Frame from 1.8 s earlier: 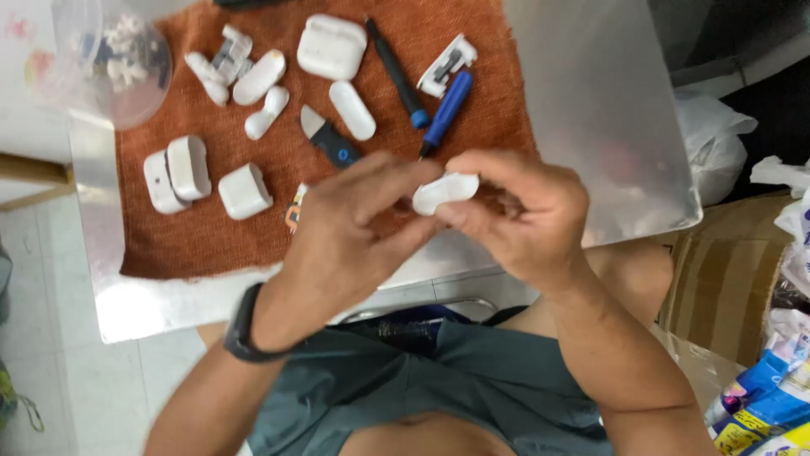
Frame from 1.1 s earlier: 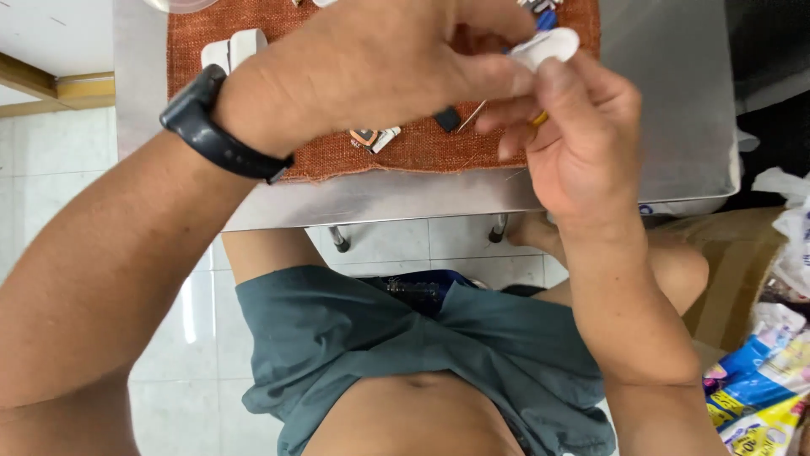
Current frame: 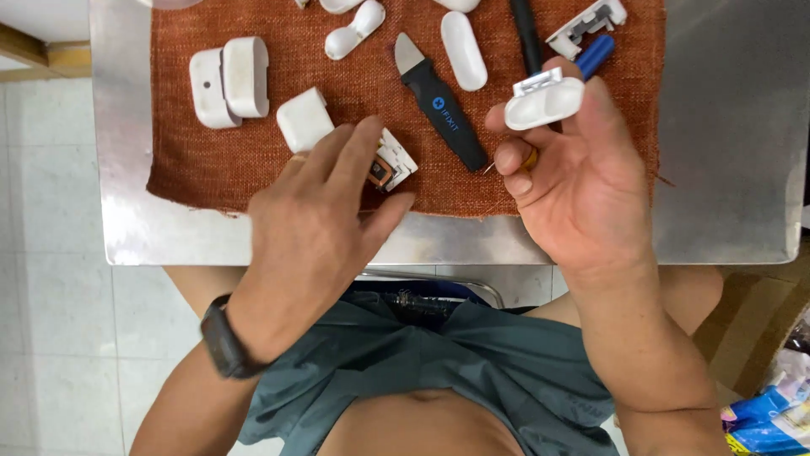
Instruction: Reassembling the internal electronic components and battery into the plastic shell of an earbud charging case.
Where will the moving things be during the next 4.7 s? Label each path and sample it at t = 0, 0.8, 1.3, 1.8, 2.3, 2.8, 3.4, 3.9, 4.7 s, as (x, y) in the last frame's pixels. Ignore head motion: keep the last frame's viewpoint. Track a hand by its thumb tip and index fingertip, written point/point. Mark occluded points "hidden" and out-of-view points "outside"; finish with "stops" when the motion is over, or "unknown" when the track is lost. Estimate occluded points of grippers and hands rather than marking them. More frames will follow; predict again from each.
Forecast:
white case lid with metal hinge: (544, 103) (572, 125) (553, 168) (585, 164) (593, 133) (609, 151) (580, 162) (565, 154) (589, 166)
white hollow charging case shell: (305, 119) (305, 119) (382, 158) (499, 154) (479, 114) (512, 140) (527, 142) (519, 140) (522, 156)
left hand: (414, 191)/(374, 121) (345, 153)/(333, 126) (399, 187)/(392, 122) (524, 171)/(537, 114) (486, 120)/(505, 42) (534, 160)/(538, 78) (551, 178)/(558, 87) (540, 180)/(548, 86) (541, 191)/(544, 106)
right hand: (592, 88)/(547, 71) (618, 117)/(579, 99) (591, 139)/(524, 136) (618, 138)/(561, 173) (638, 106)/(566, 134) (655, 137)/(583, 131) (621, 148)/(561, 121) (601, 143)/(559, 115) (609, 145)/(583, 126)

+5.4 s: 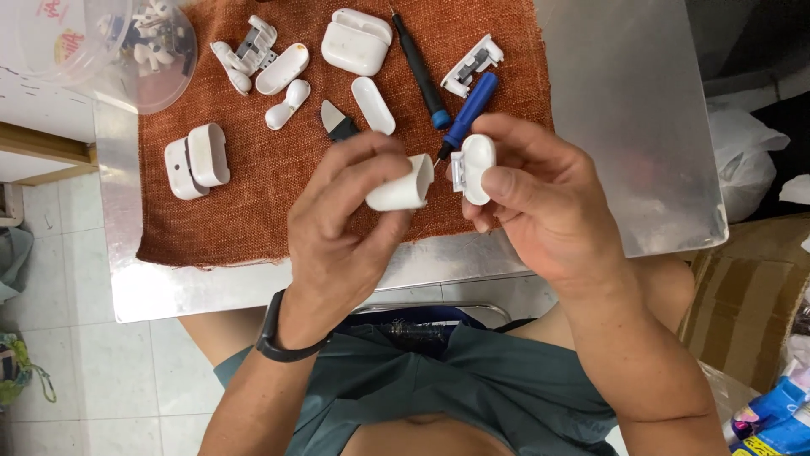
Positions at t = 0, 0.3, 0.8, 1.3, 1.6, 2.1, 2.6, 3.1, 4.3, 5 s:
white case lid with metal hinge: (476, 168) (474, 177) (472, 175) (458, 180) (465, 183) (455, 181) (453, 181) (453, 187) (459, 156) (513, 194)
white hollow charging case shell: (401, 184) (416, 185) (421, 173) (413, 184) (421, 183) (399, 189) (424, 185) (425, 185) (430, 155) (483, 179)
left hand: (404, 195)/(410, 170) (415, 191)/(428, 180) (425, 199)/(406, 150) (402, 194)/(404, 146) (405, 194)/(403, 146) (399, 209)/(392, 162) (411, 176)/(431, 148) (431, 186)/(429, 159) (431, 147)/(435, 105) (483, 176)/(496, 136)
right hand: (488, 181)/(478, 124) (491, 182)/(469, 137) (484, 187)/(474, 134) (474, 179)/(456, 135) (478, 185)/(460, 144) (471, 185)/(452, 143) (469, 185)/(449, 142) (464, 194)/(451, 150) (448, 206)/(461, 126) (479, 198)/(497, 160)

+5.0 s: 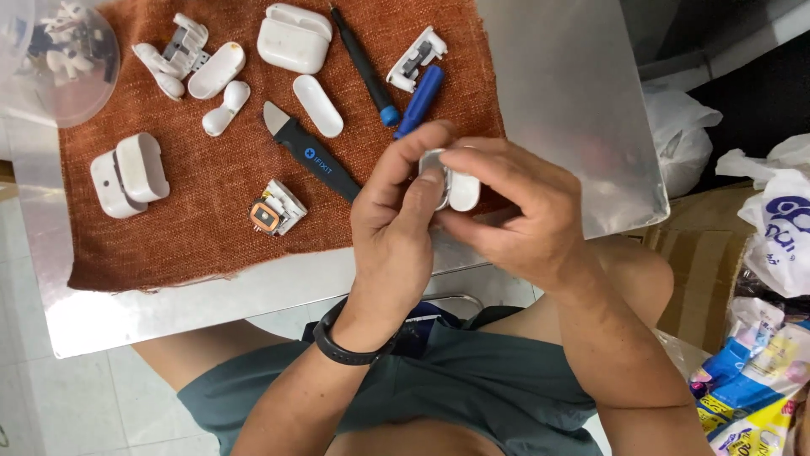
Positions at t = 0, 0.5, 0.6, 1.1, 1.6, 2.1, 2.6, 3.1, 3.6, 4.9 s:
white case lid with metal hinge: (464, 187) (482, 165) (488, 162) (473, 185) (454, 201) (445, 188) (592, 162) (527, 172) (477, 180) (456, 191)
white hollow charging case shell: (434, 175) (452, 151) (456, 151) (443, 170) (425, 184) (425, 174) (546, 202) (557, 165) (448, 156) (427, 173)
tiny white round button: hidden (358, 206) (358, 206) (372, 200) (387, 193) (372, 201) (357, 208) hidden hidden (376, 189)
left hand: (433, 171)/(443, 130) (293, 199)/(309, 187) (278, 213)/(293, 220) (361, 203)/(354, 235) (377, 193)/(390, 196) (359, 201)/(350, 178) (367, 225)/(357, 190) (350, 207)/(365, 188) (395, 203)/(376, 150) (380, 201)/(381, 182)
right hand: (433, 194)/(445, 155) (437, 175)/(464, 137) (440, 174)/(471, 134) (427, 181)/(458, 158) (418, 190)/(439, 175) (442, 166)/(432, 167) (589, 226)/(539, 154) (583, 180)/(548, 113) (433, 181)/(474, 144) (413, 190)/(444, 160)

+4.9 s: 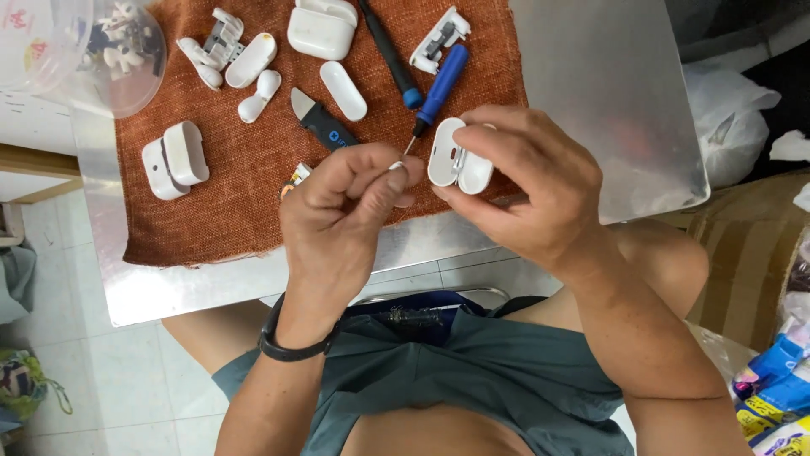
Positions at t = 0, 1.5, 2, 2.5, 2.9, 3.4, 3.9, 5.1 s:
white case lid with metal hinge: (476, 168) (490, 204) (513, 211) (505, 210) (489, 222) (484, 221) (453, 190) (481, 158)
white hollow charging case shell: (447, 151) (469, 156) (491, 164) (479, 175) (460, 200) (454, 197) (425, 204) (398, 192)
tiny white round button: (396, 166) hidden (418, 237) hidden hidden hidden hidden hidden
left hand: (400, 178)/(402, 160) (451, 198)/(462, 187) (421, 245)/(416, 230) (425, 230)/(414, 195) (443, 258)/(445, 186) (444, 241)/(436, 195) (422, 240)/(421, 198) (400, 218)/(385, 181)
right hand: (434, 170)/(464, 136) (461, 156)/(528, 141) (444, 181)/(550, 140) (453, 174)/(560, 139) (418, 230)/(534, 132) (418, 230)/(515, 136) (403, 219)/(456, 148) (538, 159)/(529, 86)

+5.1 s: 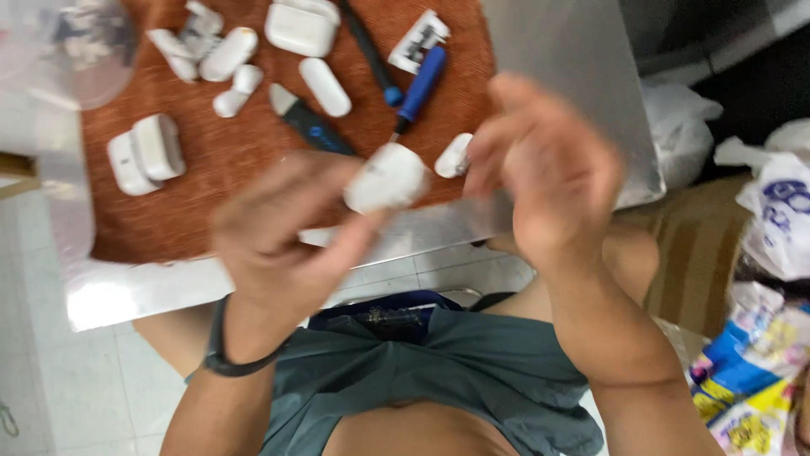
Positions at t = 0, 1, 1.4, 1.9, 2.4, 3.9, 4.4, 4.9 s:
white hollow charging case shell: (386, 180) (381, 218) (387, 219) (385, 228) (398, 209) (378, 185) (373, 193) (367, 200)
left hand: (389, 205)/(374, 169) (338, 236)/(343, 247) (370, 273)/(366, 272) (370, 259)/(378, 258) (381, 230)/(378, 188) (327, 201)/(351, 221) (355, 214)/(371, 221) (341, 210)/(351, 229)
right hand: (518, 149)/(507, 84) (410, 211)/(356, 186) (430, 211)/(354, 183) (431, 222)/(352, 182) (438, 194)/(363, 160) (402, 175)/(372, 123) (395, 187)/(369, 132) (382, 197)/(364, 146)

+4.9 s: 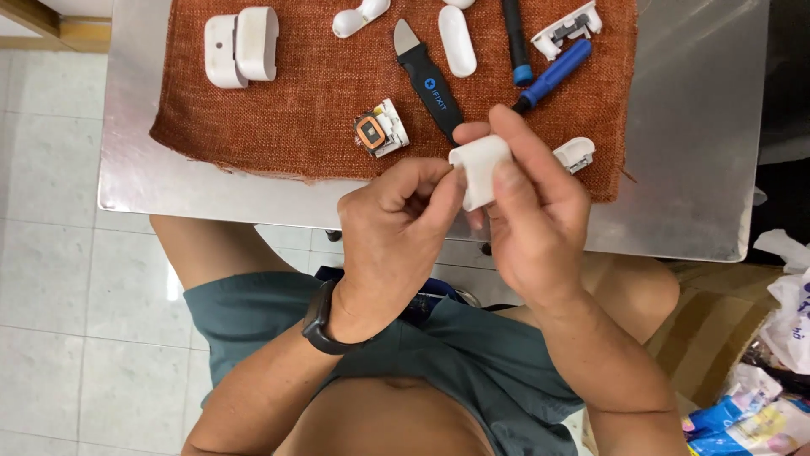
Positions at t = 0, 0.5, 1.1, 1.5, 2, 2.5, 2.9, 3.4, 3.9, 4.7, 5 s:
white hollow charging case shell: (481, 171) (494, 180) (499, 197) (497, 202) (493, 202) (497, 202) (514, 173) (566, 134) (605, 106) (622, 104) (622, 104)
electronics assembly with copper coil: (380, 129) (380, 129) (380, 129) (380, 129) (380, 129) (380, 129) (380, 129) (380, 129) (380, 129) (383, 150) (385, 152)
left hand: (457, 172)/(461, 195) (446, 201)/(455, 195) (474, 232)/(511, 198) (461, 235)/(488, 195) (452, 243)/(490, 212) (439, 232)/(484, 212) (411, 323)/(446, 320) unknown
right hand: (504, 172)/(497, 114) (518, 155)/(479, 128) (512, 161)/(471, 150) (515, 164)/(474, 152) (511, 166)/(474, 153) (521, 164)/(482, 153) (554, 148)/(518, 117) unknown

